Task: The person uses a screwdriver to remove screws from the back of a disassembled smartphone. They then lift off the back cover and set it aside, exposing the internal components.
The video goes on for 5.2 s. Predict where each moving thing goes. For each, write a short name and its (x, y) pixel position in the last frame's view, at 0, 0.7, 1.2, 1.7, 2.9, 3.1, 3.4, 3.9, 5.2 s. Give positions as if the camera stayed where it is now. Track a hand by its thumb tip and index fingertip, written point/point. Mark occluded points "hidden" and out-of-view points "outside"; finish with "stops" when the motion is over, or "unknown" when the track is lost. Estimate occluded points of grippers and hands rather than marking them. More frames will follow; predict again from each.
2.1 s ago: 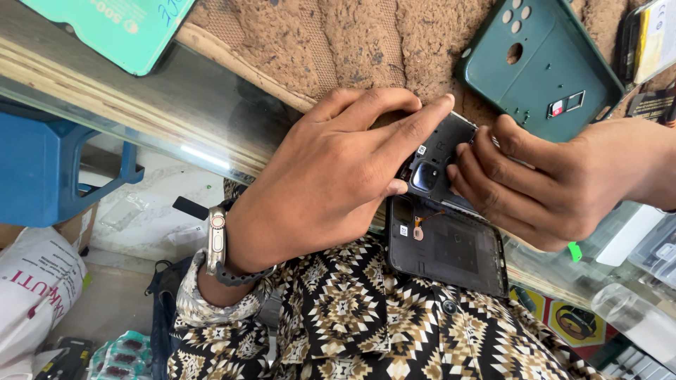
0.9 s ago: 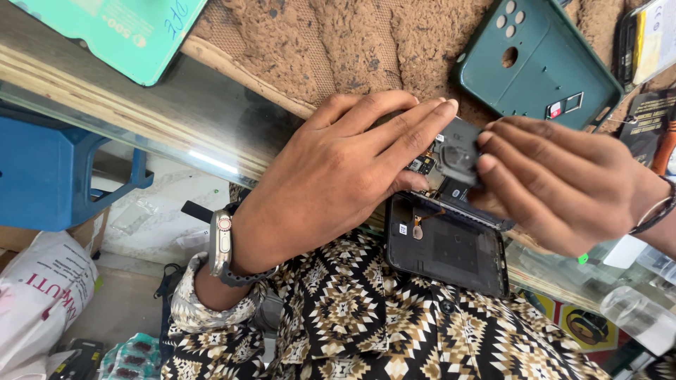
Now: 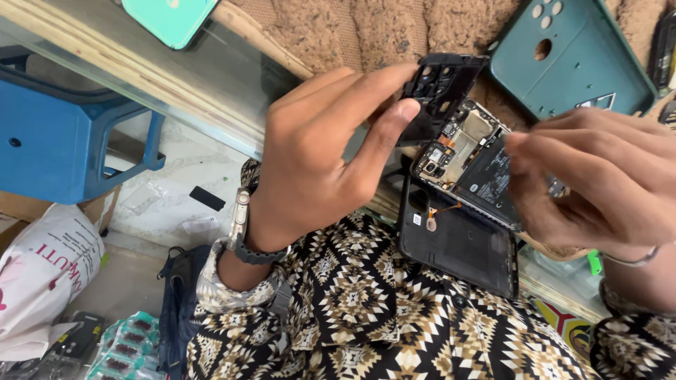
black plastic motherboard cover with camera lens: (441, 93) (421, 88) (422, 87) (419, 87) (404, 94) (404, 94) (404, 94) (404, 94) (481, 98)
black phone back cover with orange flex cable: (458, 239) (458, 239) (458, 239) (458, 239) (452, 240) (450, 239) (446, 236) (414, 246) (301, 110)
opened smartphone body with exposed battery: (481, 169) (477, 155) (477, 151) (476, 149) (493, 168) stops
left hand: (403, 112)/(401, 78) (410, 108)/(409, 76) (415, 115)/(414, 86) (414, 121)/(410, 86) (372, 225)/(397, 213) (366, 223)/(395, 212) (366, 220)/(393, 216) (336, 233)/(361, 231) (267, 64)/outside
right hand: (517, 151)/(514, 138) (493, 204)/(458, 188) (463, 207)/(464, 184) (462, 203)/(464, 188) (467, 229)/(465, 201) (466, 220)/(465, 193) (476, 212)/(476, 191) (440, 221)/(457, 182) (456, 145)/(505, 3)

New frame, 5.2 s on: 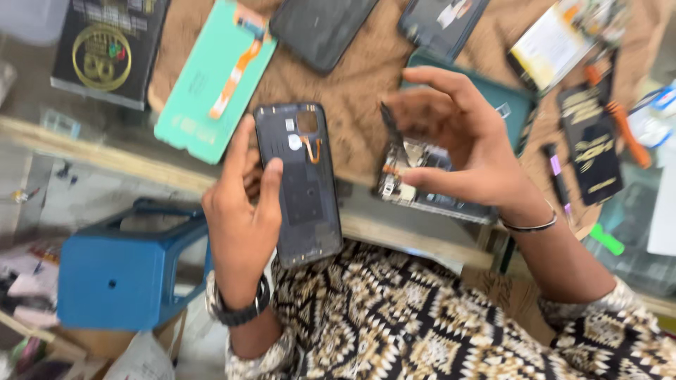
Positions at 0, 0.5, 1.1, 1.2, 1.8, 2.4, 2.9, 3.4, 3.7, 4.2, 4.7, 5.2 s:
black plastic motherboard cover with camera lens: (394, 135) (530, 97) (432, 99) (428, 97) (420, 90) stops
black phone back cover with orange flex cable: (301, 185) (327, 145) (325, 128) stops
purple and black precision screwdriver: (557, 182) (557, 182) (557, 182) (557, 182) (557, 182) (557, 182) (557, 182) (557, 182) (557, 182) (545, 193) (571, 216) (563, 212)
left hand: (274, 164)/(246, 117) (305, 117)/(303, 77) (359, 142)/(343, 112) (365, 153)/(348, 126) (382, 254)/(384, 231) (438, 314)/(432, 285) (441, 251)/(433, 222) (460, 277)/(451, 232) (514, 289)/(512, 235) (490, 293)/(488, 235) (420, 252)/(445, 222) (423, 250)/(445, 222)
right hand: (411, 173)/(407, 82) (578, 107)/(491, 77) (416, 158)/(443, 68) (414, 155)/(440, 65) (551, 108)/(624, 32) (568, 226)/(645, 171) (557, 207)/(630, 153) (571, 261)/(658, 212) (646, 299)/outside (535, 219)/(538, 165) (546, 223)/(624, 231) (536, 223)/(620, 233)

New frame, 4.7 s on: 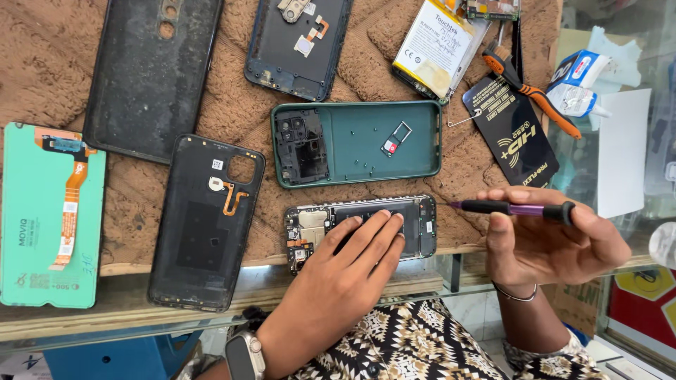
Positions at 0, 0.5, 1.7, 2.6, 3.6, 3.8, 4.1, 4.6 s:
purple and black precision screwdriver: (513, 209) (504, 206) (477, 205) (465, 172) (468, 171) (472, 169) (474, 163) (472, 152)
left hand: (377, 275)/(394, 237) (380, 272)/(395, 237) (379, 261)/(380, 232) (378, 233)/(359, 195) (379, 232)/(361, 188) (380, 233)/(361, 189) (380, 233)/(362, 189) (395, 218)/(393, 170)
right hand: (496, 208)/(570, 208) (486, 209)/(566, 213) (447, 210)/(506, 197) (436, 172)/(494, 149) (439, 169)/(501, 149) (433, 171)/(503, 147) (447, 163)/(512, 134) (439, 160)/(508, 129)

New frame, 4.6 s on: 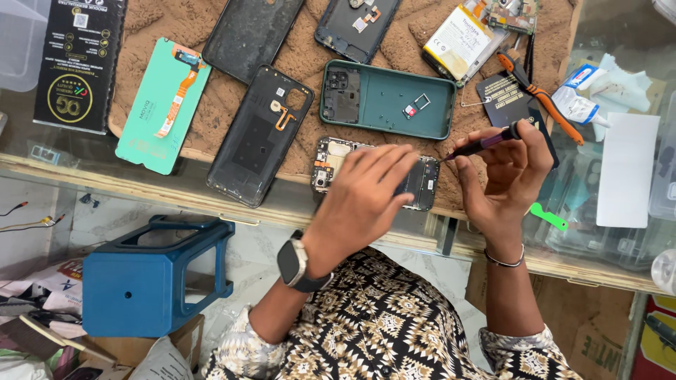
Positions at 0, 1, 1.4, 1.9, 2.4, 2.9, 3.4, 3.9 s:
purple and black precision screwdriver: (484, 142) (515, 140) (489, 152) (480, 156) (480, 159) (467, 169) (471, 156) (468, 162)
left hand: (408, 198)/(413, 150) (388, 130)/(423, 64) (407, 195)/(408, 161) (414, 215)/(409, 183) (415, 216)/(412, 183) (416, 216)/(412, 183) (417, 212)/(414, 180) (420, 210)/(414, 176)
right hand: (458, 159)/(519, 131) (481, 150)/(568, 134) (466, 163)/(531, 140) (459, 166)/(516, 142) (459, 169)/(515, 148) (452, 178)/(491, 146) (445, 171)/(497, 138) (450, 173)/(500, 151)

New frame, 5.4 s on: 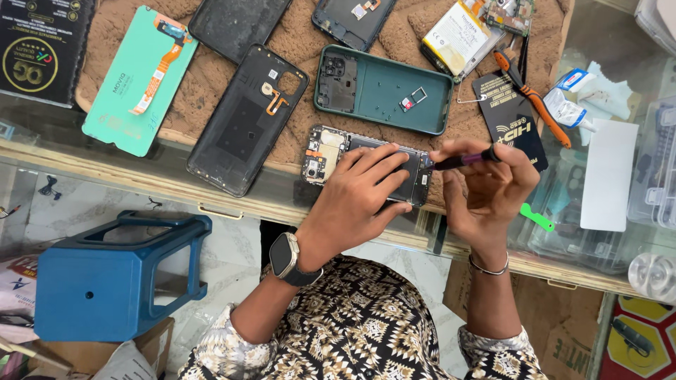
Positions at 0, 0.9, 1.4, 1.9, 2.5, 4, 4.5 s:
purple and black precision screwdriver: (465, 159) (471, 149) (469, 152) (480, 146) (511, 138) (475, 146) (483, 144)
left hand: (406, 210)/(404, 175) (409, 204)/(404, 171) (421, 190)/(418, 158) (422, 188)/(419, 159) (413, 179)/(417, 159) (415, 209)/(406, 165) (415, 208)/(409, 167)
right hand: (436, 173)/(495, 145) (435, 168)/(500, 141) (437, 171)/(503, 141) (446, 159)/(519, 130) (475, 151)/(571, 128) (439, 154)/(517, 130) (444, 150)/(528, 130)

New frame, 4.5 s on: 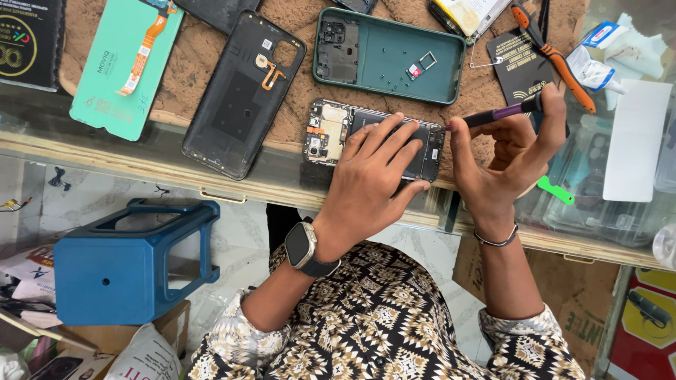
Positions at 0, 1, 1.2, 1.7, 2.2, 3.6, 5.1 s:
purple and black precision screwdriver: (496, 114) (477, 117) (479, 109) (472, 106) (451, 108) (470, 112) (479, 130)
left hand: (424, 186)/(417, 142) (423, 186)/(416, 141) (424, 186)/(415, 141) (417, 187)/(414, 141) (413, 181)/(406, 136) (429, 169)/(432, 85) (413, 155)/(456, 81)
right hand: (454, 123)/(547, 96) (459, 127)/(514, 90) (446, 122)/(510, 80) (445, 126)/(505, 79) (439, 127)/(472, 81) (446, 136)/(495, 86) (448, 147)/(518, 104)

